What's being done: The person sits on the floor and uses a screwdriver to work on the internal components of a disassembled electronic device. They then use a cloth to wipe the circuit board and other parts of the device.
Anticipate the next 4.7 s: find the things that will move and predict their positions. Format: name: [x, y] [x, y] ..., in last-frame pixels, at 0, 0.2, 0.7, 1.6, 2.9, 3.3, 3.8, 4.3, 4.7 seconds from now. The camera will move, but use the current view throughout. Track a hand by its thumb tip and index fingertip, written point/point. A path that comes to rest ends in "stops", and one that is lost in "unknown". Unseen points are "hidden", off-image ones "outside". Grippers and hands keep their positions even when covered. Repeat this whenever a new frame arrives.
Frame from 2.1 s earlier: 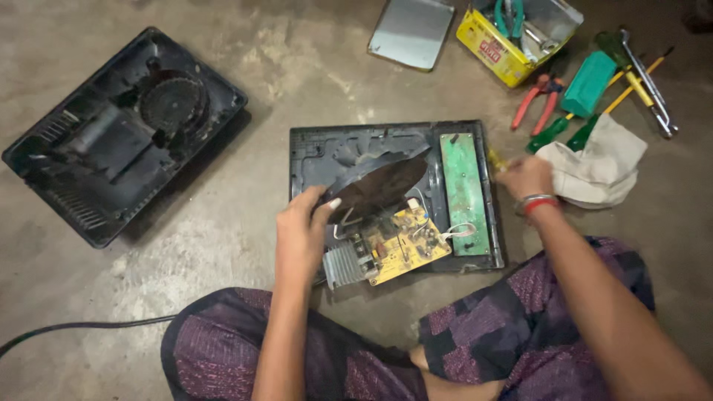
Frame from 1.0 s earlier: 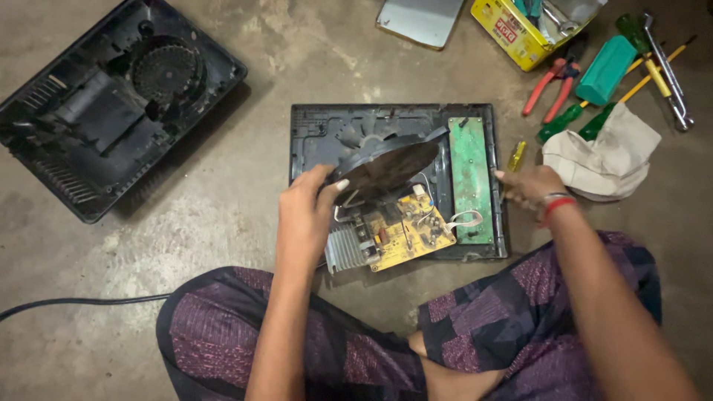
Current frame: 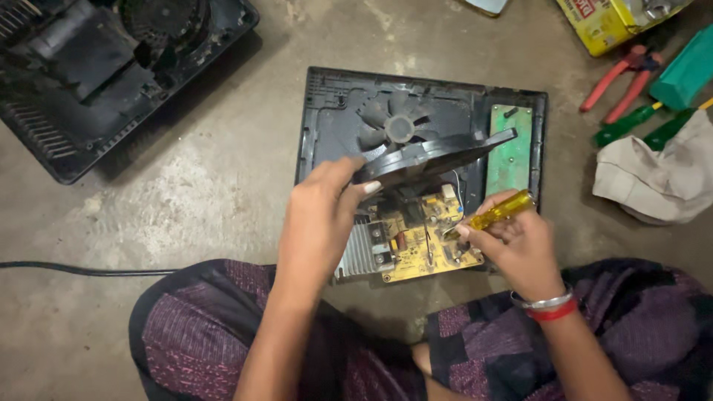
yellow-handled screwdriver: [488, 216] [494, 215] [500, 220] [502, 218] [489, 207] [526, 203] [506, 297] stops
round black induction coil plate: [430, 163] [429, 158] [427, 158] [427, 160] [428, 159] [428, 158] [420, 172] stops
right hand: [468, 230]/[482, 209] [469, 231]/[485, 211] [472, 229]/[490, 215] [468, 232]/[484, 218] [459, 223]/[472, 206] [487, 214]/[507, 202] [482, 287]/[494, 283] [481, 282]/[497, 282] [476, 282]/[492, 285]

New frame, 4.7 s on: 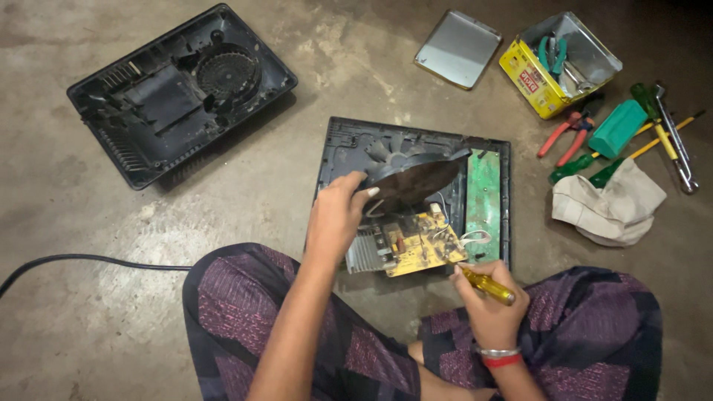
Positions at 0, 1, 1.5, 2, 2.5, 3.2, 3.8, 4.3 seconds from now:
yellow-handled screwdriver: [480, 281] [527, 272] [434, 198] [424, 194] [461, 193] [465, 277] [466, 260] [487, 260]
round black induction coil plate: [410, 182] [408, 191] [400, 191] [390, 188] [396, 186] [397, 183] [395, 181] [402, 185]
left hand: [369, 190]/[363, 175] [379, 202]/[313, 187] [402, 212]/[334, 172] [395, 264]/[393, 187] [396, 266]/[380, 185] [389, 251]/[378, 181] [395, 258]/[379, 178] [407, 263]/[388, 177]
right hand: [459, 270]/[471, 271] [504, 252]/[502, 245] [411, 201]/[426, 188] [405, 196]/[414, 183] [437, 187]/[441, 170] [452, 273]/[458, 262] [455, 259]/[463, 258] [485, 259]/[483, 250]

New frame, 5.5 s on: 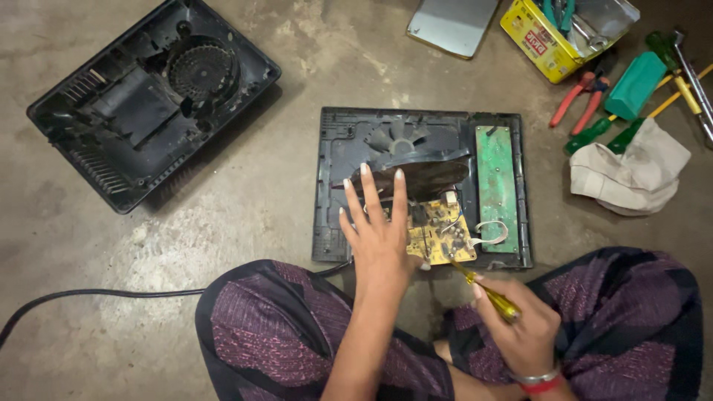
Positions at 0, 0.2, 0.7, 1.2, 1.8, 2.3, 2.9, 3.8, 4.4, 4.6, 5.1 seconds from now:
yellow-handled screwdriver: [483, 287] [492, 290] [492, 288] [506, 296] [519, 280] [493, 287] [482, 296] [519, 278] [520, 266] [524, 274] [524, 274]
right hand: [480, 291]/[485, 278] [488, 289]/[489, 279] [486, 287]/[488, 277] [500, 292]/[502, 287] [518, 275]/[517, 273] [484, 285]/[491, 277] [475, 301]/[482, 291] [515, 270]/[517, 271] [518, 262]/[519, 263] [517, 264]/[518, 268] [518, 265]/[521, 269]

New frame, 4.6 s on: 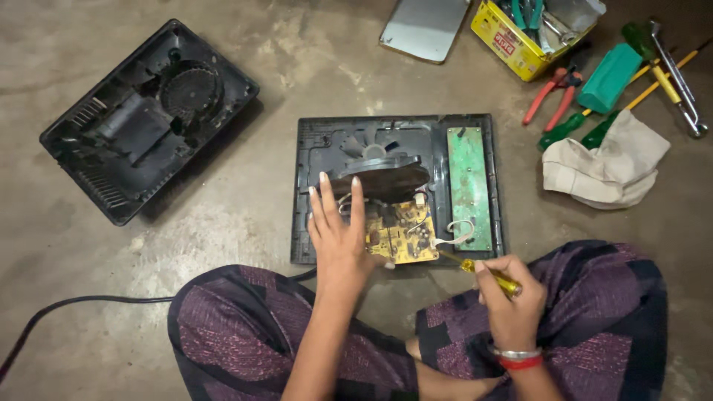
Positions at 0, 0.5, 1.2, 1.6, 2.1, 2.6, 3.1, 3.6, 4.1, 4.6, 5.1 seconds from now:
yellow-handled screwdriver: [486, 274] [485, 274] [466, 276] [522, 244] [465, 196] [465, 201] [463, 200] [456, 201] [455, 203] [457, 208] [483, 206]
right hand: [479, 264]/[481, 268] [478, 265]/[483, 268] [460, 268]/[470, 273] [524, 238]/[529, 241] [464, 186]/[463, 194] [466, 186]/[465, 195] [460, 188]/[462, 196] [455, 187]/[456, 197] [450, 191]/[452, 199] [455, 194]/[458, 202] [489, 191]/[481, 200]

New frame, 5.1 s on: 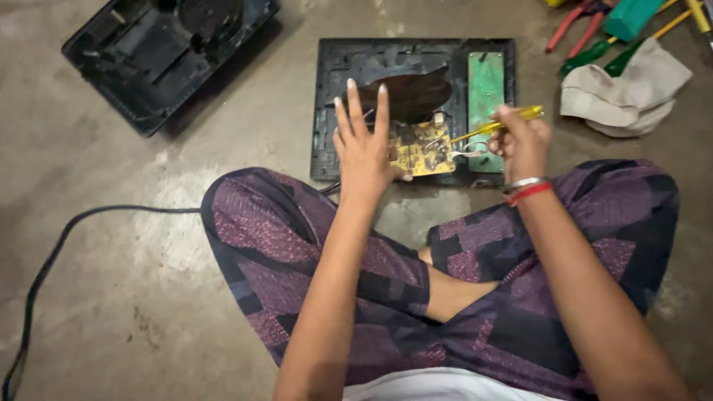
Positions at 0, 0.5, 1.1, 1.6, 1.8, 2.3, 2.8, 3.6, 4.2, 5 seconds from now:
yellow-handled screwdriver: [499, 125] [487, 154] [440, 172] [448, 162] [502, 121] [495, 118] [486, 125] [497, 117] [486, 114] [481, 132]
yellow circuit board with heatsink: [410, 149] [408, 147] [398, 141] [398, 142] [398, 143] [400, 137] [401, 134] [406, 134] [408, 133] [402, 140]
left hand: [402, 175]/[382, 87] [399, 170]/[381, 85] [391, 166]/[376, 83] [381, 154]/[376, 83] [386, 163]/[377, 84] [393, 163]/[376, 83] [390, 160]/[377, 83] [402, 169]/[377, 89] stops
right hand: [507, 109]/[497, 119] [478, 151]/[481, 150] [433, 170]/[438, 163] [437, 158]/[443, 155] [498, 114]/[504, 115] [495, 111]/[499, 116] [486, 121]/[490, 122] [491, 114]/[495, 117] [484, 107]/[486, 113] [472, 140]/[474, 125]

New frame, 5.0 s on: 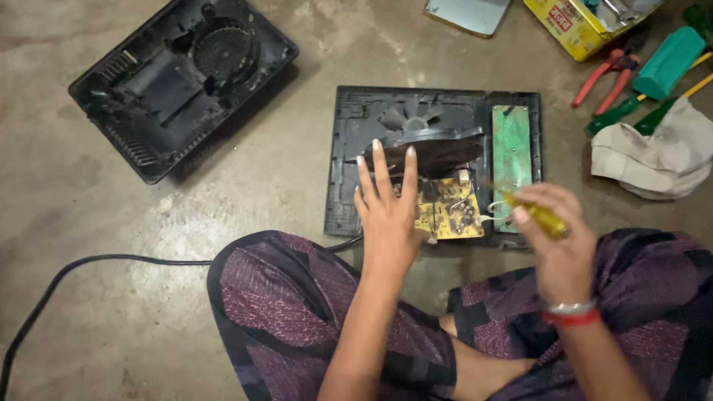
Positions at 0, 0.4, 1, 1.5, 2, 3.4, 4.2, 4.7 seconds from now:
yellow-handled screwdriver: [528, 208] [483, 224] [463, 235] [467, 236] [511, 213] [477, 216] [497, 217] [500, 217]
right hand: [517, 216]/[519, 199] [476, 227]/[483, 218] [460, 238]/[469, 228] [463, 242]/[465, 233] [501, 219]/[510, 208] [467, 216]/[482, 203] [492, 216]/[516, 203] [485, 216]/[508, 211]

